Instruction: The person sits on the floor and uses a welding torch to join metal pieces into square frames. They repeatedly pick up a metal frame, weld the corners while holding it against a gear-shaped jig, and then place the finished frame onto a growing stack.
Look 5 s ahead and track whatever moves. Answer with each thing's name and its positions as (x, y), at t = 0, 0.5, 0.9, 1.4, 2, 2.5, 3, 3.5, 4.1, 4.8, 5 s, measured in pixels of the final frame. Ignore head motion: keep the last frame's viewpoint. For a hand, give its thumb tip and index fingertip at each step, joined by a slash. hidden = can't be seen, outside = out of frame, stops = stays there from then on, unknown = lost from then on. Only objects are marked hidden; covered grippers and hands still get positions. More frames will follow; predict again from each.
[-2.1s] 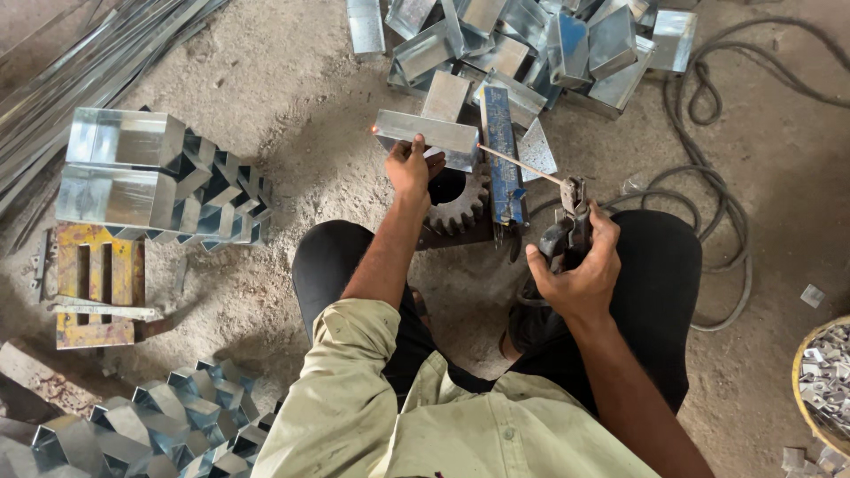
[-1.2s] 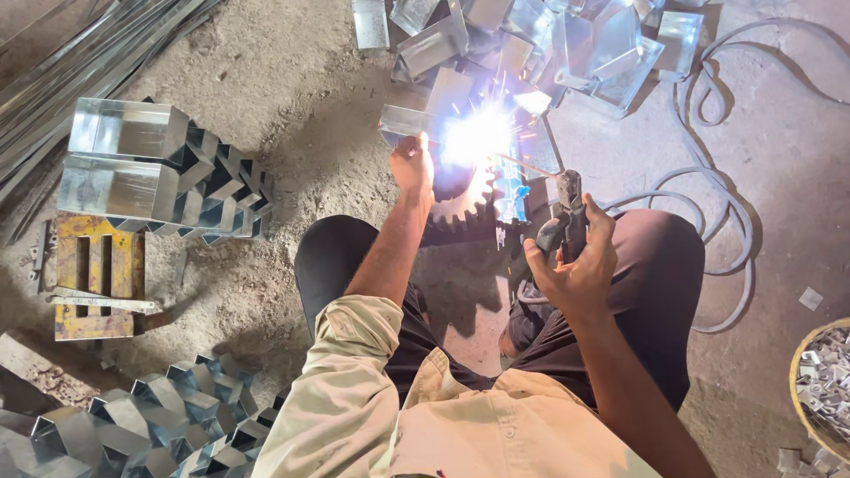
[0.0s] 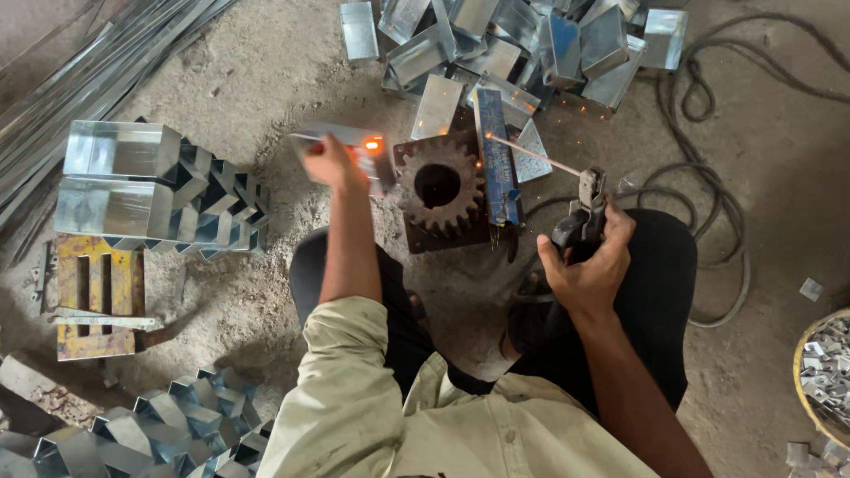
welding electrode holder with rod: (584, 219) (592, 222) (569, 205) (561, 219) (571, 218) (541, 217) (539, 215) (540, 217) (540, 211) (564, 210) (561, 212)
rectangular sheet metal frame: (114, 207) (114, 207) (114, 207) (154, 208) (403, 169) (411, 168) (411, 168) (411, 168) (411, 168) (418, 133) (412, 135)
left hand: (326, 132)/(324, 136) (309, 125)/(259, 94) (110, 234)/(106, 210) (134, 200)/(145, 192) (440, 142)/(439, 136) (374, 128)/(378, 117) (374, 127)/(378, 116) (377, 132)/(382, 124) (379, 129)/(382, 123) (426, 153)/(399, 134) (404, 137)/(407, 134)
right hand: (541, 236)/(601, 200) (554, 242)/(608, 216) (529, 232)/(583, 203) (522, 238)/(575, 206) (529, 237)/(588, 202) (504, 239)/(558, 195) (507, 238)/(558, 192) (504, 237)/(557, 194) (504, 235)/(555, 189) (522, 229)/(581, 194) (520, 231)/(579, 194)

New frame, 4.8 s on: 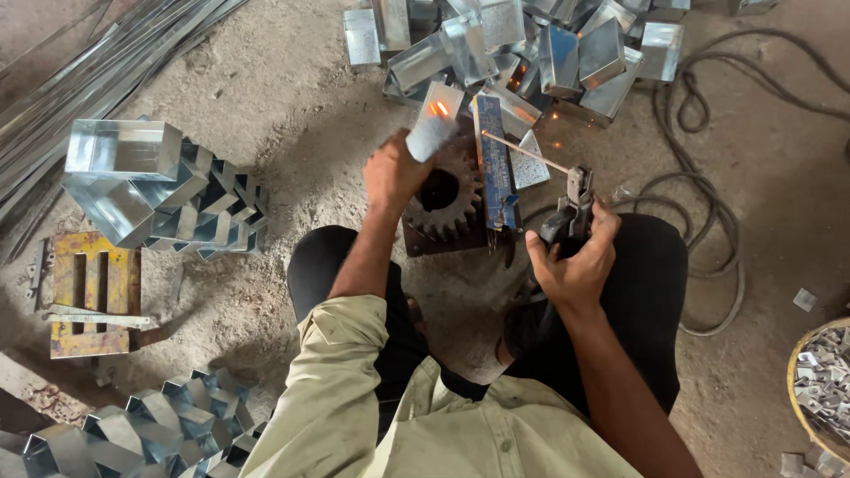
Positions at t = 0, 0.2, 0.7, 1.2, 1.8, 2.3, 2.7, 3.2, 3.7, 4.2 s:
welding electrode holder with rod: (572, 215) (570, 217) (556, 219) (553, 216) (560, 212) (571, 217) (574, 213) (563, 215) (556, 219) (555, 218)
rectangular sheet metal frame: (428, 137) (420, 139) (427, 141) (426, 141) (427, 137) (428, 172) stops
left hand: (434, 157)/(408, 138) (412, 140)/(415, 138) (421, 146)/(423, 148) (424, 147)/(425, 151) (424, 141)/(420, 141) (421, 146)/(422, 150) (414, 196)/(421, 197) (432, 155)/(434, 148) (422, 145)/(424, 139) (411, 140)/(416, 130)
right hand: (530, 233)/(590, 199) (528, 235)/(588, 199) (517, 235)/(573, 195) (515, 235)/(569, 192) (523, 229)/(579, 193) (529, 231)/(591, 197) (532, 229)/(593, 196) (526, 233)/(583, 198) (518, 238)/(574, 196) (520, 237)/(572, 196)

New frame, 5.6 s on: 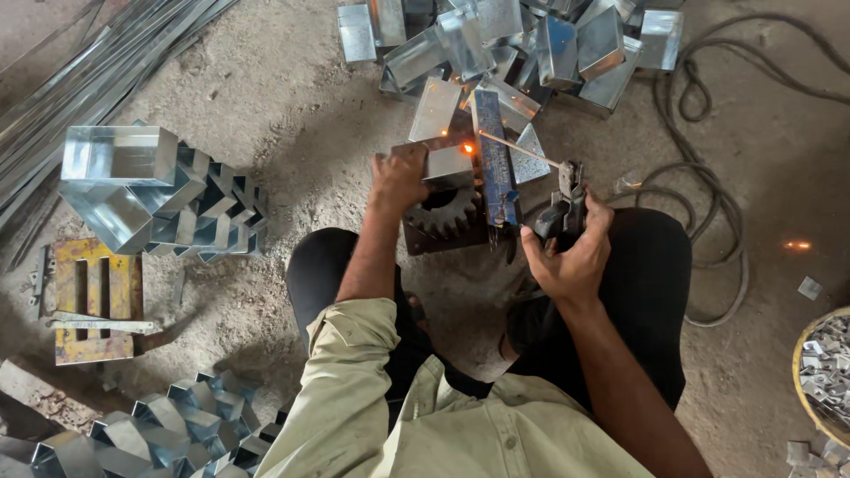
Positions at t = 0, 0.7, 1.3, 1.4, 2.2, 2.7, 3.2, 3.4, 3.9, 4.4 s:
welding electrode holder with rod: (566, 210) (564, 210) (549, 213) (547, 213) (544, 214) (544, 215) (564, 207) (567, 208) (573, 202) (580, 204)
rectangular sheet metal frame: (428, 167) (416, 119) (421, 137) (421, 136) (423, 135) (422, 138) (419, 139) (370, 148) hidden hidden
left hand: (421, 188)/(423, 151) (408, 126)/(409, 127) (412, 137)/(416, 140) (413, 137)/(414, 140) (412, 134)/(420, 144) (416, 139)/(419, 141) (412, 139)/(415, 144) (361, 132)/(360, 137) (413, 117)/(406, 79) (276, 188)/(267, 179)
right hand: (525, 228)/(585, 189) (525, 228)/(582, 189) (512, 234)/(565, 190) (511, 234)/(564, 191) (509, 239)/(562, 193) (512, 236)/(560, 190) (523, 226)/(582, 186) (526, 225)/(583, 190) (532, 222)/(592, 191) (542, 228)/(591, 198)

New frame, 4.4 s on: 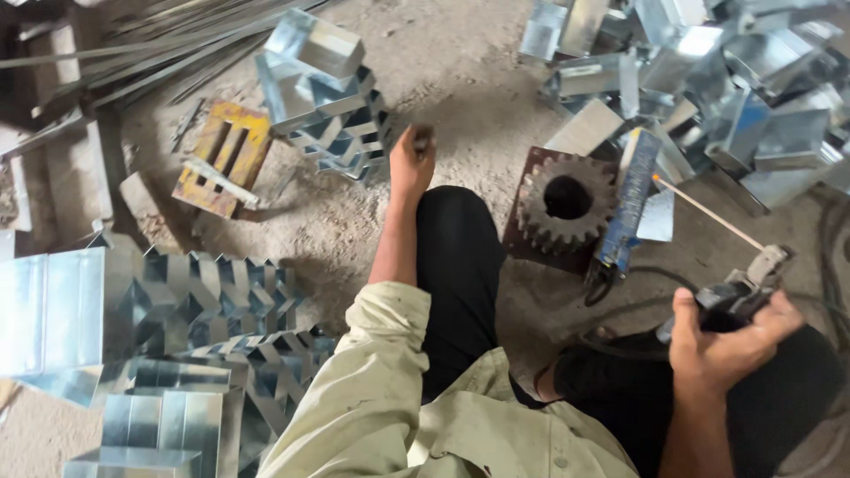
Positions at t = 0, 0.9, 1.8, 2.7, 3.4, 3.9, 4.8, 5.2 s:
welding electrode holder with rod: (741, 295) (743, 305) (749, 307) (711, 283) (710, 279) (717, 279) (715, 273) (725, 276)
rectangular sheet metal frame: (313, 48) (324, 53) (507, 136) (588, 175) (596, 170) stops
left hand: (430, 141)/(427, 129) (332, 108)/(336, 96) (544, 121)/(552, 96) (566, 181)/(592, 154) (553, 136)/(569, 103) (543, 118)/(553, 91) stops
right hand: (682, 297)/(758, 295) (688, 304)/(773, 300) (688, 301)/(783, 302) (660, 283)/(750, 262) (659, 279)/(743, 260) (667, 280)/(748, 264) (664, 276)/(731, 255) (670, 275)/(750, 262)

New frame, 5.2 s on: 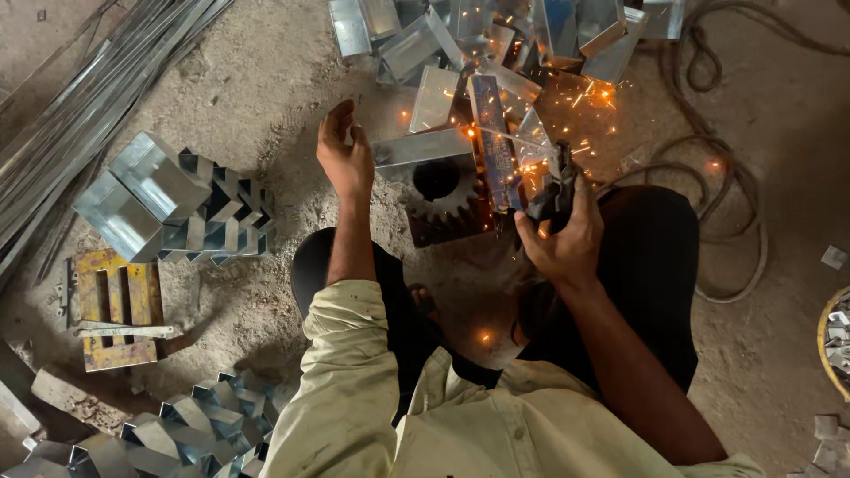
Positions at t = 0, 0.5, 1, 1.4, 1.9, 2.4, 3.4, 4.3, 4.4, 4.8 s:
welding electrode holder with rod: (558, 189) (554, 193) (555, 190) (561, 188) (563, 191) (574, 192) (533, 204) stops
rectangular sheet metal frame: (422, 150) (422, 150) (422, 150) (422, 150) (427, 151) (393, 139) (411, 143) stops
left hand: (351, 128)/(348, 103) (352, 128)/(348, 105) (353, 125)/(351, 100) (351, 124)/(349, 99) (426, 169)/(416, 127) (392, 148)/(399, 123) (403, 143)/(412, 149) (389, 149)/(394, 155) stops
right hand: (519, 212)/(569, 166) (517, 216)/(563, 165) (520, 214)/(558, 161) (522, 211)/(574, 162) (526, 212)/(580, 163) (535, 212)/(588, 165) (501, 229)/(547, 175) stops

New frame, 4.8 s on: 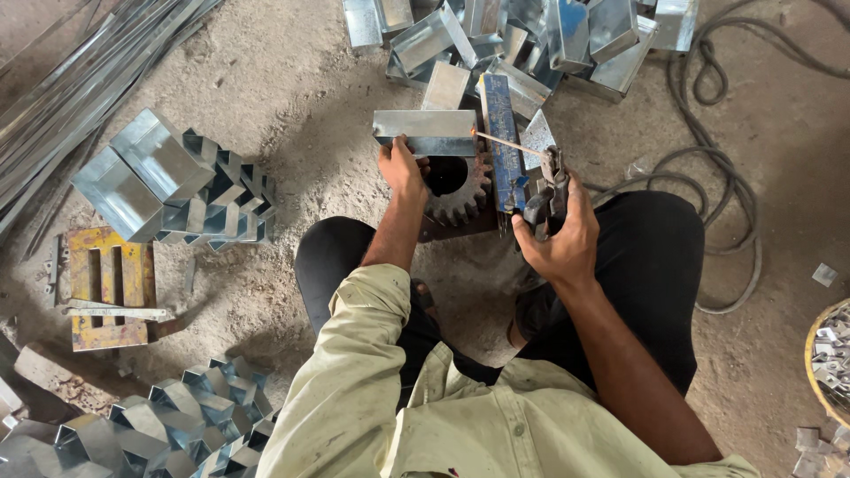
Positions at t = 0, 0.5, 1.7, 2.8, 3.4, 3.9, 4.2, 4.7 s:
welding electrode holder with rod: (551, 194) (555, 194) (561, 199) (556, 198) (552, 197) (554, 195) (573, 192) (598, 191)
rectangular sheet metal frame: (425, 133) (427, 133) (431, 141) (437, 146) stops
left hand: (399, 137)/(403, 143) (403, 135)/(403, 139) (421, 163)/(434, 157) (404, 118)/(409, 98) (402, 116)/(410, 103) (402, 113)/(408, 94) (366, 108)/(371, 87) (446, 176)/(440, 126)
right hand: (517, 216)/(567, 166) (521, 216)/(557, 168) (522, 219)/(580, 171) (520, 220)/(569, 169) (519, 219)/(570, 170) (523, 219)/(562, 171) (534, 213)/(587, 169) (580, 185)/(595, 174)

